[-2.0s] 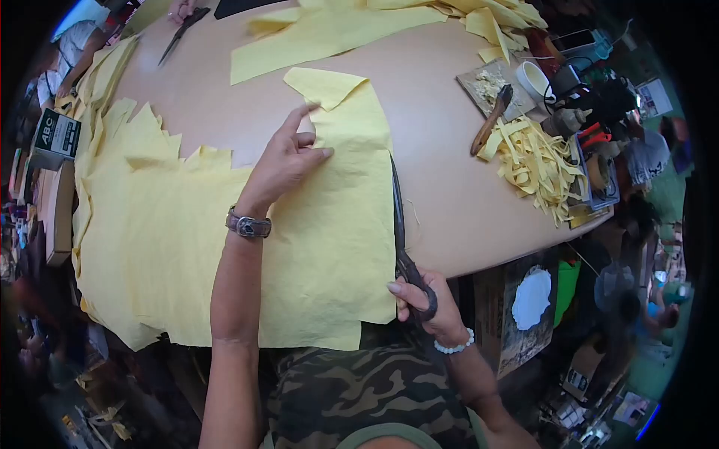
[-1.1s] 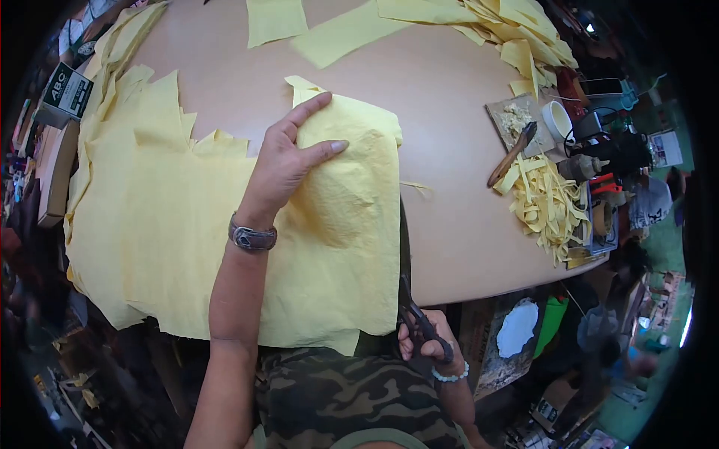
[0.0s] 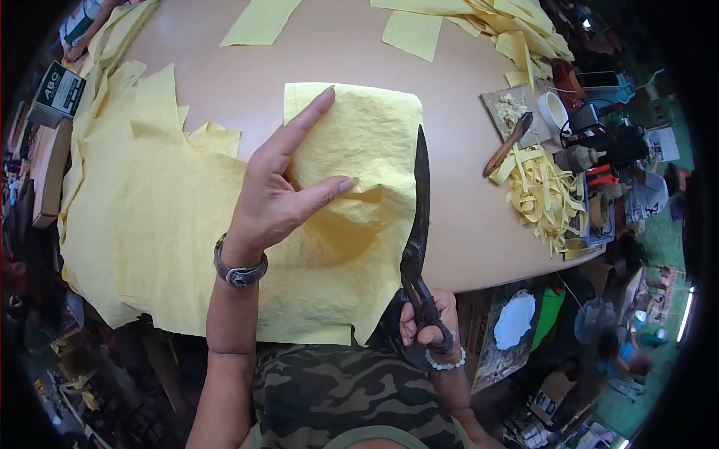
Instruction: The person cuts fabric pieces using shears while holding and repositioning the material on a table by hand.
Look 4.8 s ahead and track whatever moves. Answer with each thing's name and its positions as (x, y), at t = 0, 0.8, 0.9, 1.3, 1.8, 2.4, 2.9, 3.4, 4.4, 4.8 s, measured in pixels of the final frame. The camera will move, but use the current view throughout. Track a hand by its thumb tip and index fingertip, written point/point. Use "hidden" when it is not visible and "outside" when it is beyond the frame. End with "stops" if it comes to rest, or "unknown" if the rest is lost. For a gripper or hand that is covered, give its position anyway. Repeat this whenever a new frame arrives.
large black shears: (413, 256) (412, 255) (412, 255) (412, 256) (411, 256) (411, 262) (410, 265) (410, 267) (406, 268) (405, 272)
L-shaped yellow fabric piece: (337, 219) (344, 223) (344, 225) (343, 222) (344, 225) (345, 227) (344, 235) (345, 238) (342, 248) (343, 245)
left hand: (349, 182)/(327, 95) (350, 197)/(330, 108) stops
right hand: (417, 340)/(406, 317) (415, 338)/(405, 312) (411, 336)/(405, 313) (403, 327)/(404, 312) (410, 339)/(405, 315) (411, 342)/(410, 322) (414, 345)/(408, 324) (407, 342)/(410, 328) (394, 340)/(406, 333) (388, 338)/(402, 335)

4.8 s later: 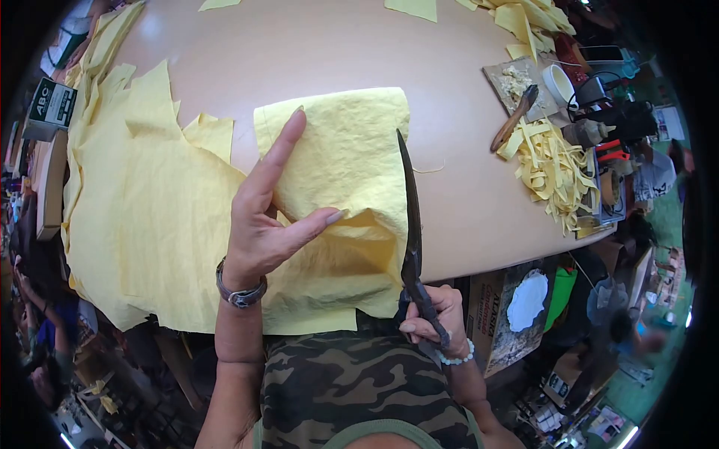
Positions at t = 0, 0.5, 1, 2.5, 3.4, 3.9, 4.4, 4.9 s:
large black shears: (412, 256) (411, 252) (415, 252) (395, 246) (381, 239) stops
L-shaped yellow fabric piece: (343, 230) (344, 222) (345, 214) (325, 214) (306, 226) (308, 226) (315, 201) (321, 200)
right hand: (397, 327)/(412, 322) (396, 324)/(410, 320) (399, 322)/(409, 320) (382, 319)/(393, 315) (378, 327)/(377, 307) (369, 317)/(379, 310) (366, 314)/(378, 305) (359, 307)/(373, 306)

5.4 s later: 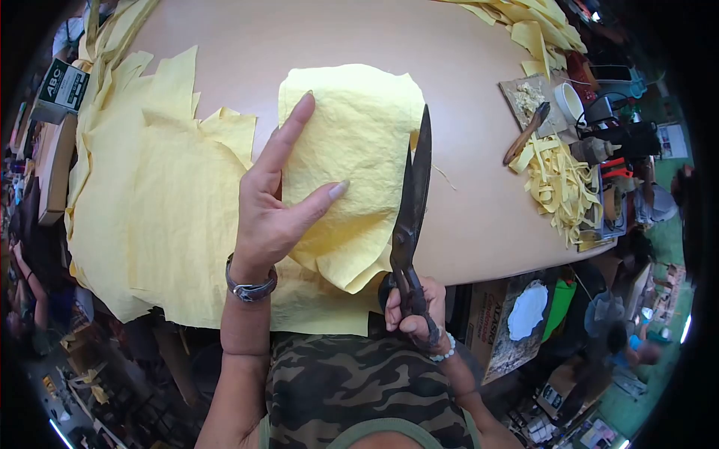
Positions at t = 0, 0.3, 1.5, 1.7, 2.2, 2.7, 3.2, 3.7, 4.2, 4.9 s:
large black shears: (406, 238) (403, 235) (405, 247) (406, 246) (412, 241) (414, 236) (417, 235) (424, 234) (470, 203) (478, 87)
L-shaped yellow fabric piece: (346, 208) (356, 194) (356, 211) (356, 213) (359, 195) (359, 192) (354, 195) (349, 205) (318, 232) (304, 226)
long yellow fabric strip: hidden hidden hidden hidden hidden hidden hidden hidden (408, 177) (396, 187)
left hand: (341, 185)/(308, 98) (345, 203)/(313, 119) unknown
right hand: (395, 325)/(392, 303) (394, 320)/(389, 297) (391, 330)/(392, 311) (388, 328)/(393, 310) (389, 326)/(394, 306) (394, 320)/(389, 295) (379, 304)/(390, 296) (382, 299)/(393, 291) (432, 252)/(442, 260) (403, 202)/(404, 183)

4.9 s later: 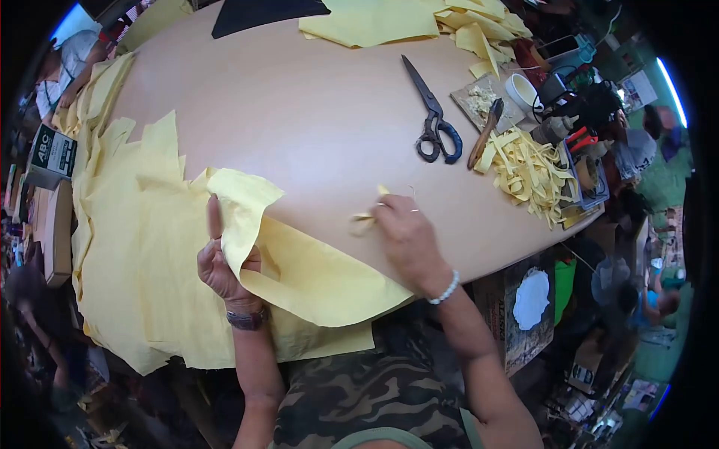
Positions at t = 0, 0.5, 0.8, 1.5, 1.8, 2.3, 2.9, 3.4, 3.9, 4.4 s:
large black shears: (433, 112) (433, 112) (433, 112) (433, 112) (433, 112) (425, 111) (516, 101) (539, 204) (499, 197) (431, 306)
L-shaped yellow fabric piece: (298, 264) (306, 251) (341, 251) (266, 255) (203, 197) (203, 196) (205, 209) (208, 207) (214, 196) (218, 208)
left hand: (205, 243)/(209, 197) (277, 239)/(267, 201) (307, 249)/(280, 205) (144, 244)/(138, 227) (99, 140)/(104, 118) (345, 240)/(345, 210) (367, 236)/(366, 203) (421, 179)/(407, 175) (377, 191)/(373, 160) (369, 217)/(378, 197)
right hand: (378, 225)/(376, 208) (502, 123)/(520, 99) (335, 202)/(317, 167) (429, 133)/(429, 115) (363, 192)/(369, 162) (432, 146)/(438, 135) (488, 144)/(495, 134) (516, 213)/(515, 222) (488, 222)/(486, 229) (448, 359)/(446, 362)

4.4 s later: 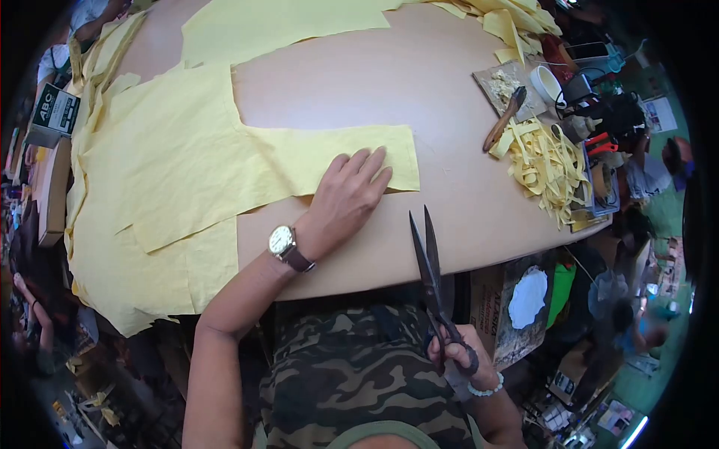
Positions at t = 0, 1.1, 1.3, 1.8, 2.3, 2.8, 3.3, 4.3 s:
large black shears: (431, 290) (420, 253) (421, 252) (422, 258) (421, 263) (422, 250) (437, 263) (427, 250)
L-shaped yellow fabric piece: (213, 163) (228, 164) (230, 162) (232, 164) (234, 163) (235, 163) (207, 135) (196, 135)
left hand: (375, 186)/(386, 166) (392, 203)/(407, 189) stops
right hand: (441, 349)/(438, 352) (406, 310)/(417, 316) (408, 309)/(417, 316) (412, 318)/(420, 321) (412, 320)/(422, 327) (416, 309)/(423, 316) (416, 325)/(428, 327) (402, 329)/(414, 318)

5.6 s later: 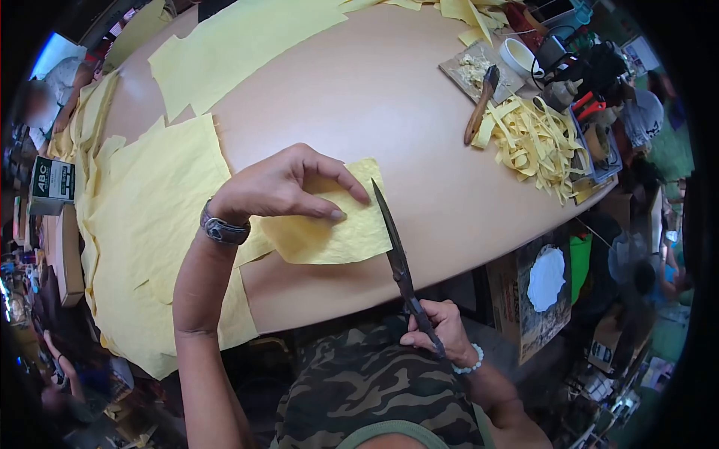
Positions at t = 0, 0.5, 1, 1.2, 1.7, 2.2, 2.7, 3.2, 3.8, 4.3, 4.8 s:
large black shears: (400, 269) (400, 265) (396, 260) (395, 263) (414, 247) (434, 126) stops
L-shaped yellow fabric piece: (180, 202) (190, 196) (188, 196) (189, 194) (193, 194) (158, 229) (176, 216) (179, 219) (141, 231) (167, 172) (179, 170)
short yellow fabric strip: hidden hidden hidden hidden (358, 179) (358, 179) (358, 179) (358, 179) (358, 179) (358, 179) (420, 202)
left hand: (342, 219)/(365, 199) (344, 217)/(366, 195) (344, 231)/(367, 212) (341, 231)/(365, 212) (345, 232)/(368, 213) (242, 219)/(230, 190) (156, 248)/(144, 236) (154, 254)/(140, 233) (203, 305)/(205, 287) (117, 218)/(109, 179) (119, 156)/(123, 122)
right hand: (398, 341)/(416, 333) (398, 342)/(415, 328) (389, 332)/(407, 319) (386, 331)/(408, 322) (403, 310)/(421, 310) (444, 159)/(450, 147) (173, 112)/(181, 116) (188, 119)/(209, 108) (148, 115)/(146, 124) (224, 28)/(230, 28) (434, 184)/(424, 178)

